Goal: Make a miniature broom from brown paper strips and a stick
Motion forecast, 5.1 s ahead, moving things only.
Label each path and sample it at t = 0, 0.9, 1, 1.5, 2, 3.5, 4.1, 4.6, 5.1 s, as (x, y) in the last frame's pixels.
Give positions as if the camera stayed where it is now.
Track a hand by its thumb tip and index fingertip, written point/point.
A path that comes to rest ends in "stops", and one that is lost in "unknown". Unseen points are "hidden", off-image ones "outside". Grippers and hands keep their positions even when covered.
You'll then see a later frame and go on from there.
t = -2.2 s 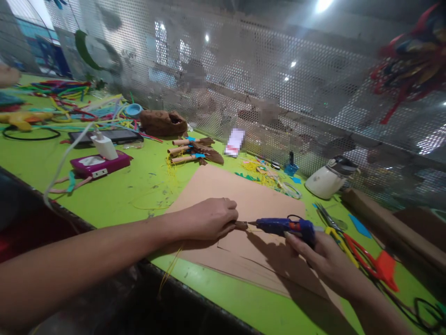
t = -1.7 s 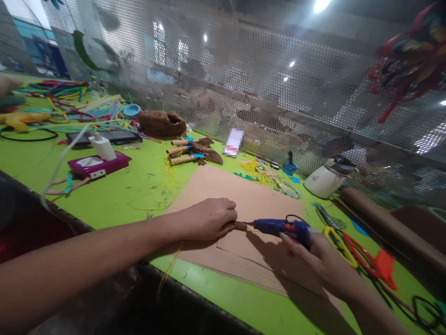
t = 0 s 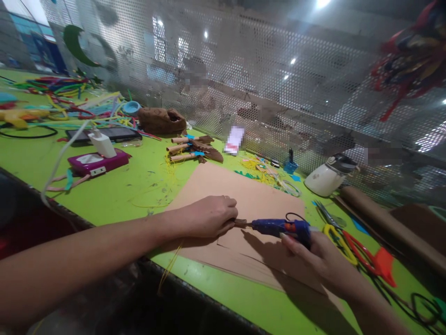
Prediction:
blue hot glue gun: (284, 229) (285, 228) (284, 228) (293, 225) (287, 224) (288, 225) (287, 226) (287, 227) (305, 221)
brown broom handle with yellow string: (238, 223) (239, 223) (238, 223) (241, 214) (238, 220) (239, 221) (238, 220) (239, 221) (239, 214)
left hand: (238, 223)/(231, 226) (237, 224)/(230, 226) (238, 223)/(230, 226) (237, 214)/(232, 220) (240, 219)/(230, 232) (240, 220)/(226, 232) (240, 220)/(226, 232) (240, 220)/(227, 231) (237, 216)/(234, 220)
right hand: (283, 236)/(289, 252) (284, 235)/(286, 249) (283, 236)/(288, 251) (293, 233)/(295, 251) (287, 231)/(291, 250) (287, 233)/(292, 250) (286, 234)/(291, 250) (289, 234)/(294, 252) (303, 226)/(305, 248)

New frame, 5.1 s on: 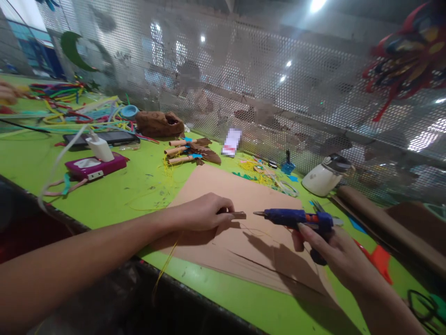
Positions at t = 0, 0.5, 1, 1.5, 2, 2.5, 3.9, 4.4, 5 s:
blue hot glue gun: (301, 221) (292, 220) (286, 224) (283, 226) (291, 224) (279, 226) (276, 224) (276, 224) (280, 224)
brown broom handle with yellow string: (237, 216) (239, 217) (238, 221) (233, 224) (236, 219) (234, 220) stops
left hand: (235, 218)/(232, 222) (231, 219)/(228, 219) (228, 219)/(227, 220) (223, 228)/(225, 224) (231, 225)/(224, 227) (234, 225)/(225, 226) stops
right hand: (299, 226)/(301, 248) (290, 226)/(291, 248) (286, 230)/(291, 250) (282, 234)/(287, 251) (287, 230)/(289, 250) (277, 233)/(279, 244) stops

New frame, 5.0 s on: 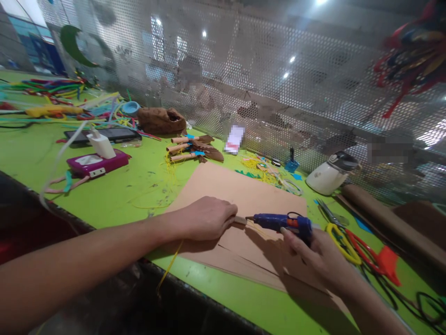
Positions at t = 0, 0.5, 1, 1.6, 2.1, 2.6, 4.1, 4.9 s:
blue hot glue gun: (285, 223) (294, 220) (286, 226) (289, 228) (286, 226) (289, 229) (285, 230) (290, 229)
right hand: (282, 232)/(285, 245) (294, 227)/(300, 249) (286, 233)/(291, 247) (288, 236)/(282, 236) (285, 233)/(284, 240) (286, 237)/(280, 237) (285, 238)/(285, 246) (289, 239)/(286, 241)

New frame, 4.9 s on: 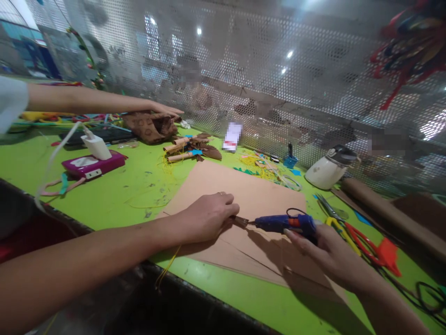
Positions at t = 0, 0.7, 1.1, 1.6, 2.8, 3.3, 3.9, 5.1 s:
blue hot glue gun: (288, 224) (285, 224) (282, 226) (296, 221) (307, 198) (287, 185) (281, 194) (285, 203)
brown broom handle with yellow string: (240, 221) (239, 221) (239, 220) (241, 220) (244, 229) (244, 231) (244, 229) (239, 221)
tan paper strip: (252, 247) (252, 247) (252, 247) (252, 247) (252, 247) (252, 247) (252, 247) (235, 236)
left hand: (235, 221)/(230, 222) (234, 222)/(231, 223) (234, 221)/(231, 222) (230, 219)/(229, 222) (234, 229)/(236, 229) (235, 233)/(235, 232) (234, 231)/(234, 229) (230, 224)/(235, 223)
right hand: (286, 234)/(285, 236) (285, 233)/(284, 239) (282, 234)/(284, 241) (294, 233)/(299, 245) (298, 204)/(298, 205) (282, 193)/(285, 191) (290, 206)/(289, 198) (251, 255)/(253, 258)

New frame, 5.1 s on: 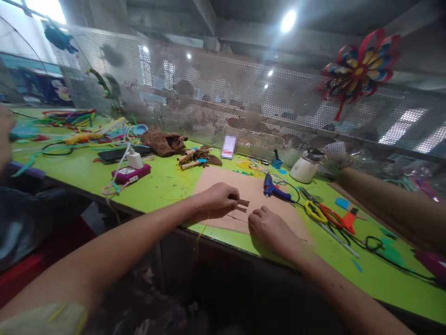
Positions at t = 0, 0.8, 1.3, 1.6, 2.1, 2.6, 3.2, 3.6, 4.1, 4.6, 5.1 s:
brown broom handle with yellow string: (242, 202) (238, 198) (240, 194) (244, 197) (231, 194) (220, 212) (218, 214) (214, 216) (215, 216) stops
tan paper strip: (240, 215) (239, 213) (241, 217) (237, 216) (227, 212) (223, 219) (222, 220) (221, 220) (222, 220) (221, 220) (220, 216)
left hand: (236, 204)/(239, 204) (235, 202)/(235, 201) (238, 201)/(237, 201) (245, 203)/(242, 204) (230, 199)/(227, 200) (216, 212)/(218, 211) (216, 214)/(216, 215) (216, 216)/(213, 216) (214, 216)/(212, 216) stops
right hand: (252, 224)/(253, 227) (257, 226)/(258, 232) (243, 223)/(250, 222) (232, 218)/(243, 216) (238, 221)/(237, 225) (234, 225)/(235, 231) (232, 221)/(235, 229) (231, 224)/(234, 233) (231, 223)/(234, 232) (227, 223)/(230, 227) (230, 215)/(229, 218)

